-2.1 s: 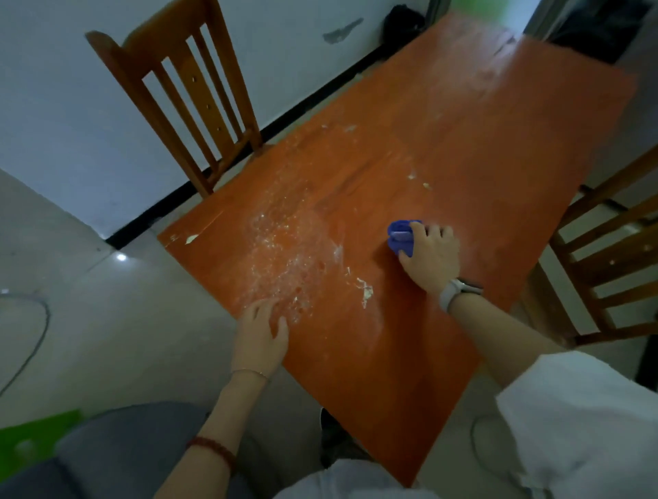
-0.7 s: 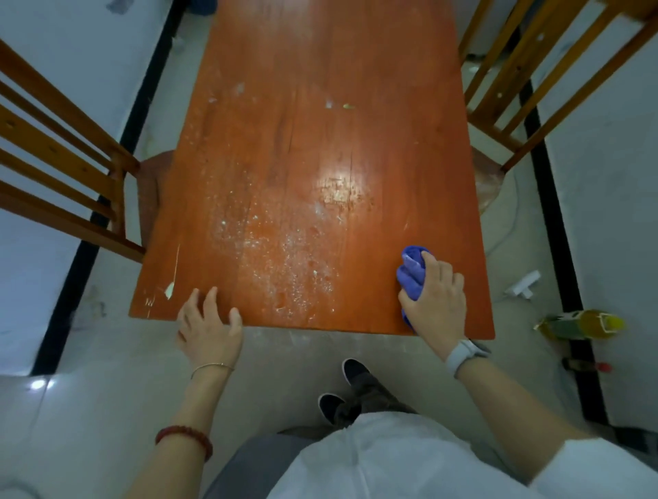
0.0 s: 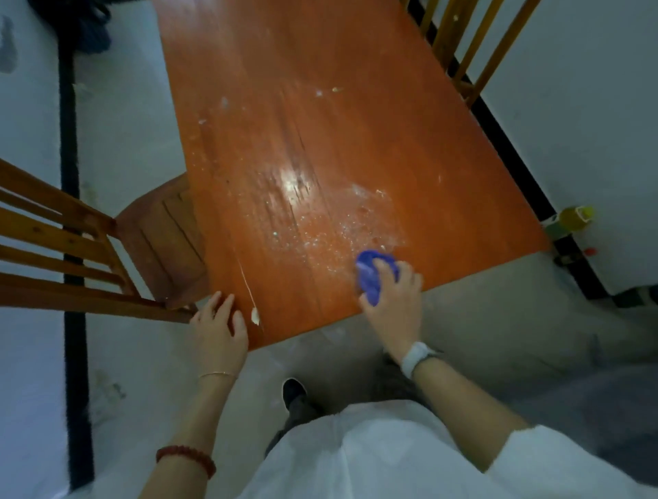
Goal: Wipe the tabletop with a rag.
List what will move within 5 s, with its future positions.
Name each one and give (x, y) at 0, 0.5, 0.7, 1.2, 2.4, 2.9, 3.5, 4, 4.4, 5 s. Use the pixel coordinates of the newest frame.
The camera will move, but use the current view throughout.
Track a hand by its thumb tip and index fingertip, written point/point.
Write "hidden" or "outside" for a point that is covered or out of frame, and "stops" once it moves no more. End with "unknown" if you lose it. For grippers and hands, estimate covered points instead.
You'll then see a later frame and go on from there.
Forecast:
blue-purple rag: (374, 274) (320, 275) (220, 366) (417, 215) (368, 196) (343, 193) (256, 283) (231, 327) (218, 327) (380, 262)
left hand: (236, 312)/(228, 295) (209, 302)/(214, 279) (175, 294)/(183, 279) (240, 278)/(205, 261) (251, 234)/(229, 226) (247, 235)/(228, 225) (218, 262)/(209, 238) (213, 267)/(211, 238) stops
right hand: (364, 298)/(377, 264) (312, 303)/(322, 267) (224, 380)/(211, 343) (402, 231)/(422, 209) (365, 199)/(359, 183) (339, 211)/(341, 183) (260, 296)/(248, 272) (228, 343)/(228, 308) (212, 339)/(217, 304) (370, 265)/(401, 250)

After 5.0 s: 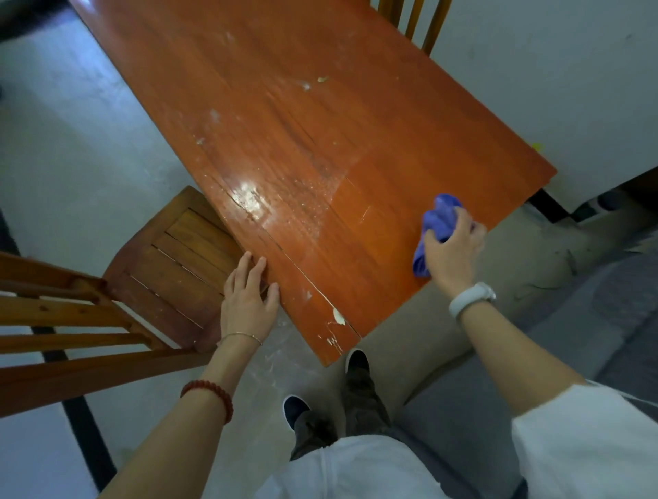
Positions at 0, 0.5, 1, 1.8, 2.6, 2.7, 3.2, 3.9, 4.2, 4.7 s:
blue-purple rag: (438, 227) (400, 151) (341, 148) (293, 299) (313, 293) (290, 335) (317, 213) (249, 157) (196, 172) (179, 145)
left hand: (275, 282)/(263, 257) (262, 243)/(240, 223) (250, 236)/(234, 216) (250, 239)/(236, 216) (249, 246)/(240, 218) (249, 247)/(240, 218) (213, 221)/(216, 204) (190, 153)/(175, 130) (179, 156)/(176, 136) (148, 137)/(149, 127)
right hand: (431, 232)/(453, 211) (393, 153)/(407, 132) (339, 155)/(338, 129) (303, 304)/(279, 295) (313, 310)/(312, 282) (293, 350)/(284, 322) (297, 225)/(322, 206) (243, 165)/(247, 146) (198, 187)/(192, 160) (177, 146)/(173, 136)

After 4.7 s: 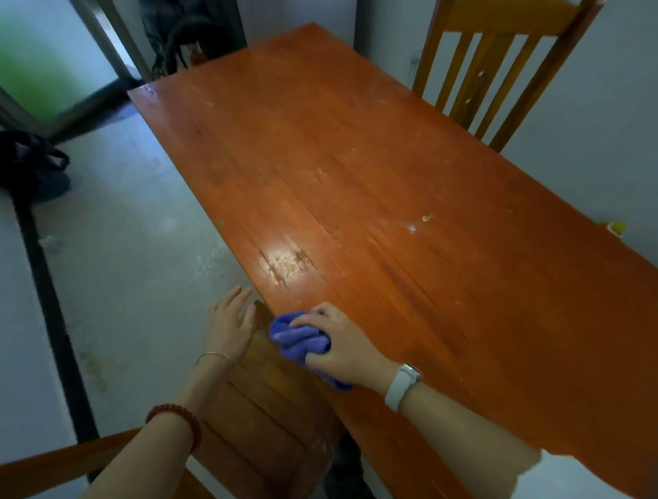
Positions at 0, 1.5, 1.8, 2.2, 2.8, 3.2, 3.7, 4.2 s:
blue-purple rag: (299, 341) (289, 302) (275, 286) (361, 168) (317, 140) (251, 273) (480, 187) (434, 172)
left hand: (250, 306)/(248, 289) (251, 261)/(232, 242) (248, 269)/(233, 247) (258, 215)/(238, 195) (239, 211)/(236, 194) (220, 220)/(219, 210) (336, 230)/(325, 210) (338, 234)/(327, 221)
right hand: (301, 348)/(289, 324) (292, 311)/(278, 291) (281, 300)/(268, 276) (357, 173)/(363, 152) (314, 143)/(314, 127) (265, 281)/(244, 268) (476, 190)/(475, 186) (435, 173)/(431, 158)

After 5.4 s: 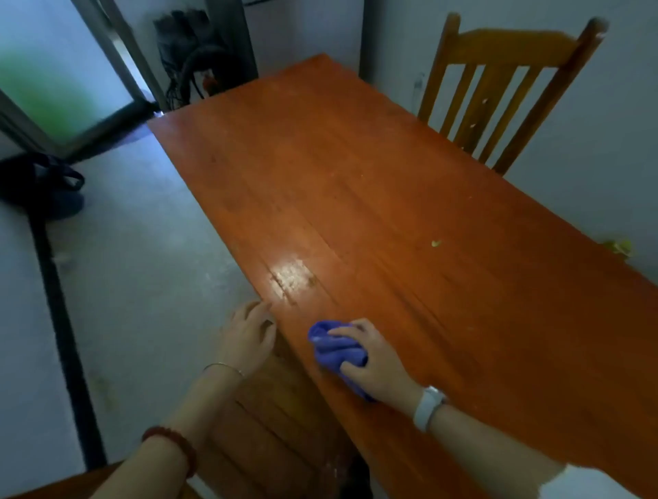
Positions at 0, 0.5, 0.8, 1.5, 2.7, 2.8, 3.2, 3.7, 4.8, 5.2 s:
blue-purple rag: (337, 349) (500, 265) (313, 373) outside (147, 261) (177, 249) (270, 208) (279, 196) (317, 92) (345, 86)
left hand: (275, 321)/(269, 301) (316, 353)/(309, 321) (272, 359)/(272, 328) outside (92, 220)/(112, 211) (115, 205)/(135, 194) (178, 158)/(192, 148) (201, 129)/(215, 123) (278, 109)/(286, 103) (298, 92)/(303, 85)
right hand: (341, 359)/(327, 330) (488, 276)/(508, 254) (320, 394)/(307, 366) outside (139, 260)/(170, 244) (169, 248)/(198, 236) (252, 214)/(276, 205) (265, 195)/(287, 196) (309, 96)/(322, 85) (337, 87)/(352, 79)

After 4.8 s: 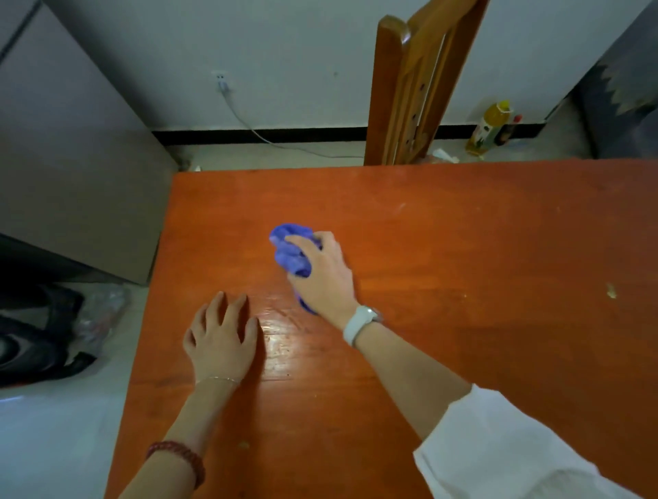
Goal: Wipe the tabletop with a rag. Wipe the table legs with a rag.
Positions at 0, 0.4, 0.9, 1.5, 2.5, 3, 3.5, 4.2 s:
blue-purple rag: (294, 254) (311, 209) (257, 197) (176, 199) outside outside outside outside
left hand: (252, 319)/(242, 296) (249, 270)/(236, 251) (224, 269)/(214, 248) (132, 311)/(139, 286) outside outside outside/(279, 485) outside
right hand: (291, 269)/(288, 237) (305, 220)/(309, 192) (257, 207)/(253, 178) (184, 216)/(173, 193) outside outside (303, 487)/(293, 495) outside

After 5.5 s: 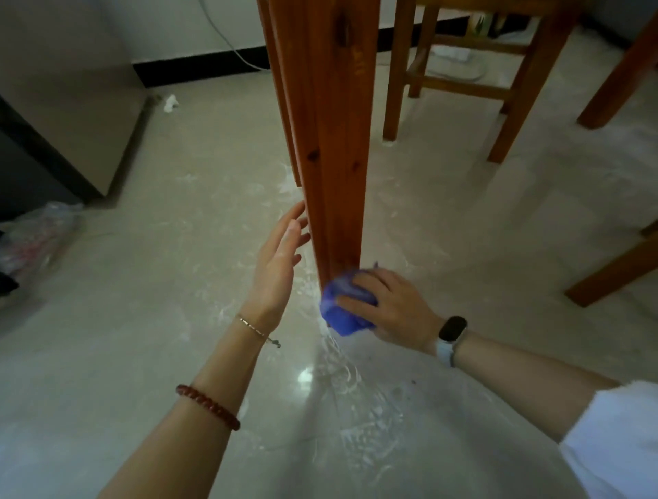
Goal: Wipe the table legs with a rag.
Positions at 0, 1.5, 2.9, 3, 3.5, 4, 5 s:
blue-purple rag: (349, 302) outside (374, 246) (383, 304) (371, 273) (405, 146) (276, 20)
left hand: (295, 215)/(307, 197) outside (362, 179)/(290, 157) (363, 191)/(294, 178) (361, 212)/(297, 204) (373, 157)/(294, 144) (235, 59)/(255, 44)
right hand: (356, 307)/(337, 291) outside (372, 251)/(364, 243) (388, 297)/(379, 294) (362, 267)/(361, 284) (390, 146)/(395, 112) (282, 66)/outside

